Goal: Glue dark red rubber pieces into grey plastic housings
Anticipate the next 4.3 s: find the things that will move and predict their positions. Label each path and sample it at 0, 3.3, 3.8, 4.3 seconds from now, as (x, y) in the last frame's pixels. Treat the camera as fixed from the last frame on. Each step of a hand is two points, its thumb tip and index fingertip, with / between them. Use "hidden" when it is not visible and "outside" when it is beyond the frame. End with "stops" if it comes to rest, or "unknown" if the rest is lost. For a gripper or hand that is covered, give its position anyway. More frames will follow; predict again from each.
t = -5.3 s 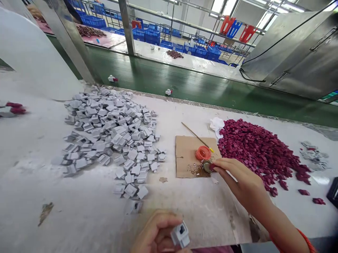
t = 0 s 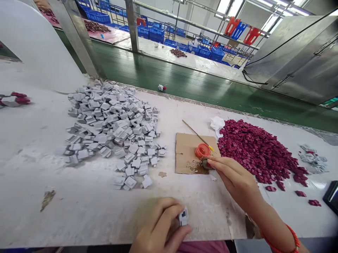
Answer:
dark red rubber piece: hidden (241, 176) (210, 163) (209, 164)
left hand: (186, 225)/(183, 211) (151, 178)/(158, 182) unknown
right hand: (217, 168)/(207, 163) (242, 183)/(238, 171) (215, 167)/(209, 163) (214, 166)/(209, 161)

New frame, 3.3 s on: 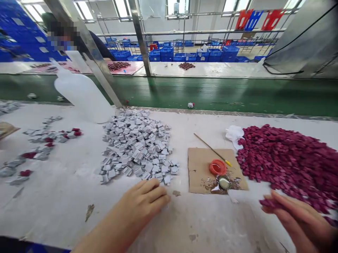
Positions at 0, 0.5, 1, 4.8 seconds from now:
dark red rubber piece: (269, 203) (227, 184) (225, 184) hidden
right hand: (273, 214)/(264, 196) (233, 189)/(226, 184) (233, 188)/(226, 182) (238, 190)/(222, 182)

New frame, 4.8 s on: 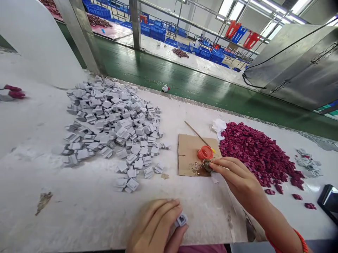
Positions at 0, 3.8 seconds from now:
right hand: (221, 171)/(209, 165) (219, 173)/(216, 168)

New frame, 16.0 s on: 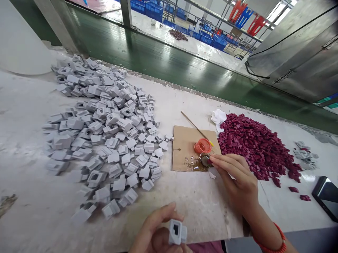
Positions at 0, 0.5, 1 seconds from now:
dark red rubber piece: (212, 161) (215, 160) (187, 220)
right hand: (217, 165)/(210, 160) (221, 163)/(217, 157) (196, 227)/(191, 224)

